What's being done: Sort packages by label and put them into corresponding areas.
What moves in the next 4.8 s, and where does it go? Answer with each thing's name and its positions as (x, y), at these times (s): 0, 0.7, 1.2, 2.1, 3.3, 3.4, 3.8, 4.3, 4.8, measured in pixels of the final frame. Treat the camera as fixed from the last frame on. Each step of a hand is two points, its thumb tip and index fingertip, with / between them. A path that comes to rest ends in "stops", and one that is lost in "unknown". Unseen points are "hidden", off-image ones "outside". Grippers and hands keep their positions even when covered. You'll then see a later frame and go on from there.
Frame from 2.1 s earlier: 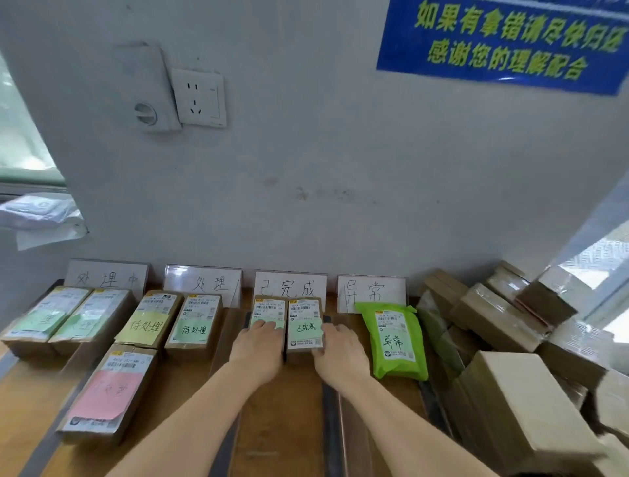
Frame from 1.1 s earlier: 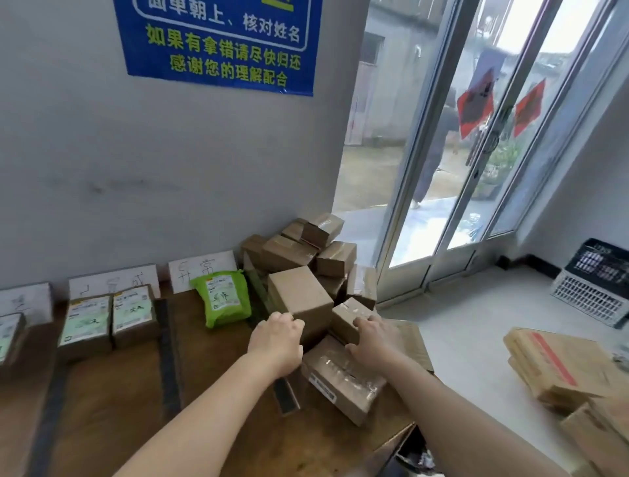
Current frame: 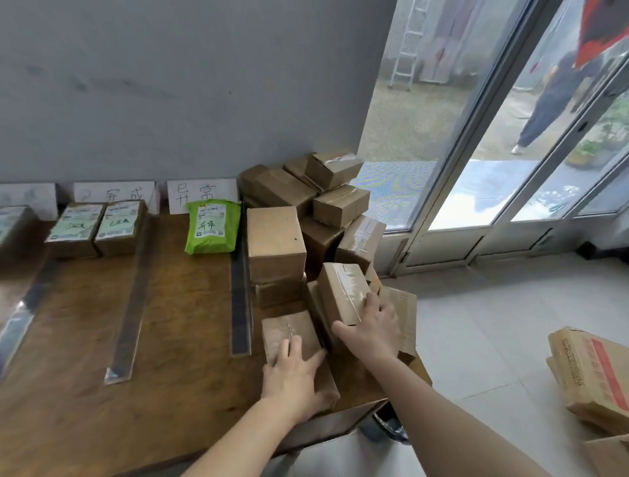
long taped cardboard box with green note: (298, 356) (255, 413) (307, 409) outside outside outside outside outside outside
small cardboard box with pink 待处理 note: (344, 295) (364, 344) (388, 348) (322, 382) outside outside outside outside outside
left hand: (338, 389)/(324, 345) (290, 431)/(292, 362) (324, 393)/(297, 343) outside/(209, 372) outside outside outside outside outside
right hand: (335, 320)/(368, 291) (359, 386)/(388, 349) (383, 396)/(406, 350) (338, 402)/(318, 372) outside/(50, 335) outside/(34, 323) outside outside outside

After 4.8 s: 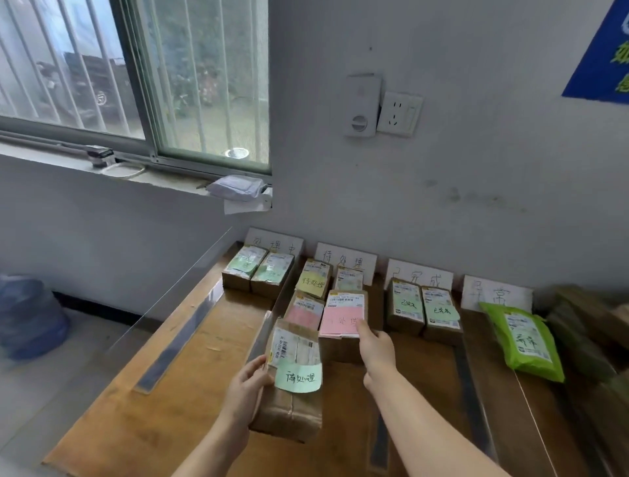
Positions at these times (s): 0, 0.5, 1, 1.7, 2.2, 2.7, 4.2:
long taped cardboard box with green note: (291, 379) (301, 409) (292, 408) (279, 390) (281, 384) (281, 369) (281, 369)
small cardboard box with pink 待处理 note: (344, 323) (344, 341) (338, 342) (337, 336) stops
left hand: (275, 382)/(274, 360) (281, 393)/(271, 378) (301, 401)/(262, 373) (296, 420)/(286, 375) (304, 421)/(296, 385) (386, 370)/(381, 347) outside
right hand: (360, 320)/(364, 328) (353, 337)/(359, 347) (337, 347)/(363, 345) (322, 367)/(341, 358) (309, 389)/(308, 378) (418, 367)/(421, 343) outside

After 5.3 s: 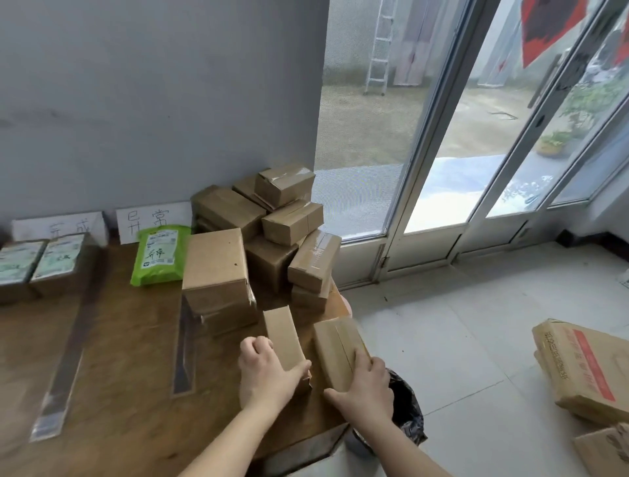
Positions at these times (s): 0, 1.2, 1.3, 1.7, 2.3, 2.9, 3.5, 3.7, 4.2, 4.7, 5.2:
small cardboard box with yellow 异常 note: (286, 346) (283, 359) (275, 360) (191, 351) (94, 281) (111, 289) (104, 293) (102, 300) (138, 306) (139, 310) (129, 309)
small cardboard box with green 已完成 note: (340, 352) (335, 357) (330, 356) (264, 328) (135, 269) (113, 246) (124, 243) (118, 247) (132, 241) (123, 250) (97, 244)
left hand: (312, 357)/(274, 340) (283, 380)/(263, 354) (277, 378)/(255, 352) (201, 367)/(167, 336) (107, 294)/(85, 299) (110, 310)/(81, 304) (147, 300)/(86, 293) (142, 314)/(86, 298) (165, 323)/(128, 301) (164, 319)/(129, 300) (77, 298)/(75, 274)
right hand: (322, 385)/(357, 346) (338, 373)/(339, 360) (339, 374)/(334, 354) (270, 350)/(284, 322) (147, 282)/(176, 269) (124, 255)/(144, 250) (128, 247)/(143, 247) (120, 251)/(137, 251) (133, 244)/(145, 247) (121, 253)/(136, 252) (90, 257)/(108, 245)

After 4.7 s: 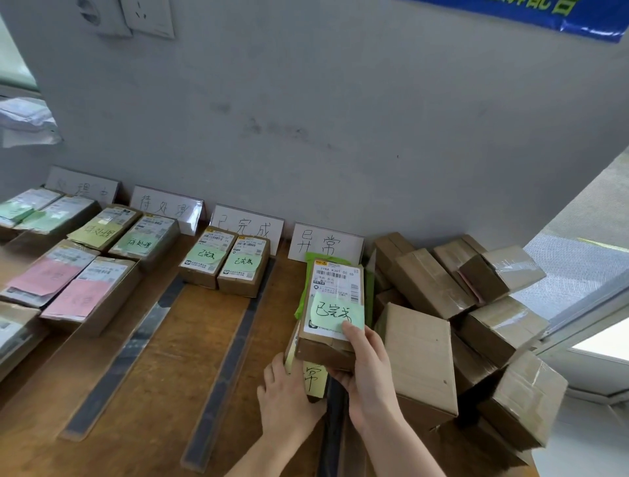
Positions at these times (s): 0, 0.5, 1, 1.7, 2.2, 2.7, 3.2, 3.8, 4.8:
small cardboard box with green 已完成 note: (332, 310) (305, 287) (228, 283) (183, 307) (178, 302) stops
left hand: (330, 389)/(300, 346) (274, 343)/(283, 318) (201, 300)/(200, 286) (156, 323)/(156, 294) (157, 320)/(162, 286) (230, 291)/(235, 263) (414, 363)/(399, 323) (463, 385)/(418, 318) (363, 379)/(382, 360)
right hand: (340, 323)/(344, 317) (308, 313)/(321, 298) (236, 301)/(254, 286) (178, 329)/(202, 316) (179, 325)/(196, 305) (259, 297)/(272, 271) (461, 387)/(469, 360) (462, 392)/(462, 364) (475, 420)/(458, 354)

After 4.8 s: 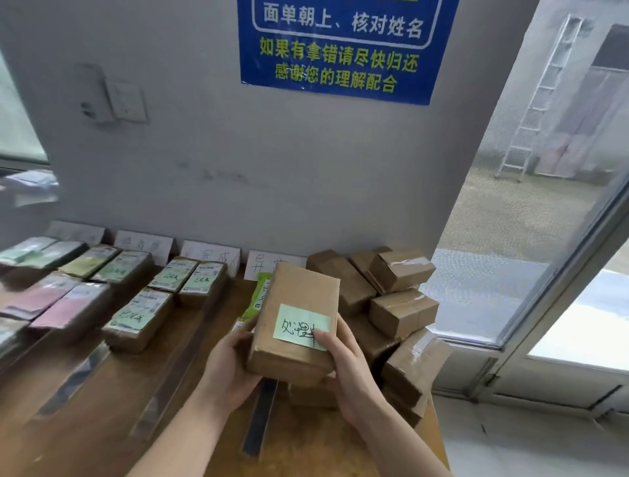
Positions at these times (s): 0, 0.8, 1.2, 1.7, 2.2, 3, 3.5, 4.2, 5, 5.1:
large plain cardboard box with green 处理中 note: (296, 323) (28, 316) outside outside outside outside outside outside hidden hidden
left hand: (254, 328)/(272, 318) outside/(14, 308) outside outside outside outside outside (26, 262)/(49, 249) (228, 336)/(245, 313) (259, 332)/(273, 312)
right hand: (307, 331)/(323, 307) (49, 316)/(101, 296) outside outside outside outside outside (55, 286)/(88, 267) (261, 385)/(283, 361) (292, 382)/(312, 361)

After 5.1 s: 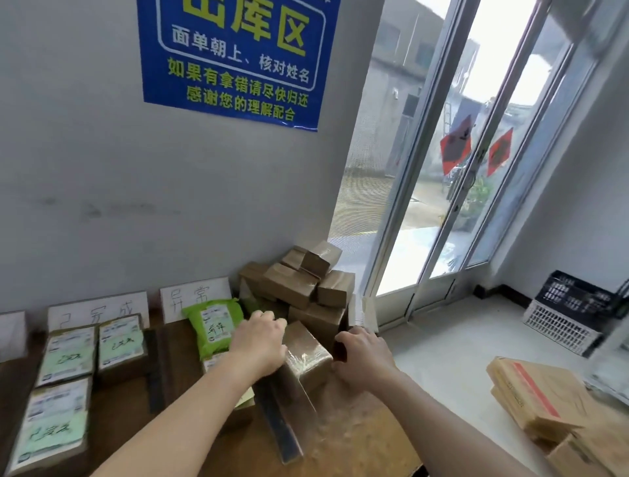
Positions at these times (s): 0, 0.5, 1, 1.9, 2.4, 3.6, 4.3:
small white-taped box with pink 待处理 note: (320, 259) (320, 259) (326, 254) (287, 267) (277, 267) (293, 260) (258, 285)
small cardboard box with pink 已完成 note: (336, 289) (336, 289) (336, 285) (319, 273) (315, 280) (329, 262) (318, 291)
left hand: (288, 339)/(284, 321) (326, 292)/(320, 281) (339, 260)/(320, 244) (287, 274)/(295, 278) (293, 273)/(277, 270) (293, 265)/(302, 265) (264, 302)/(264, 299)
right hand: (336, 359)/(334, 340) (354, 319)/(357, 305) (335, 282)/(346, 291) (321, 298)/(327, 273) (321, 294)/(323, 273) (341, 243)/(324, 265) (328, 285)/(314, 293)

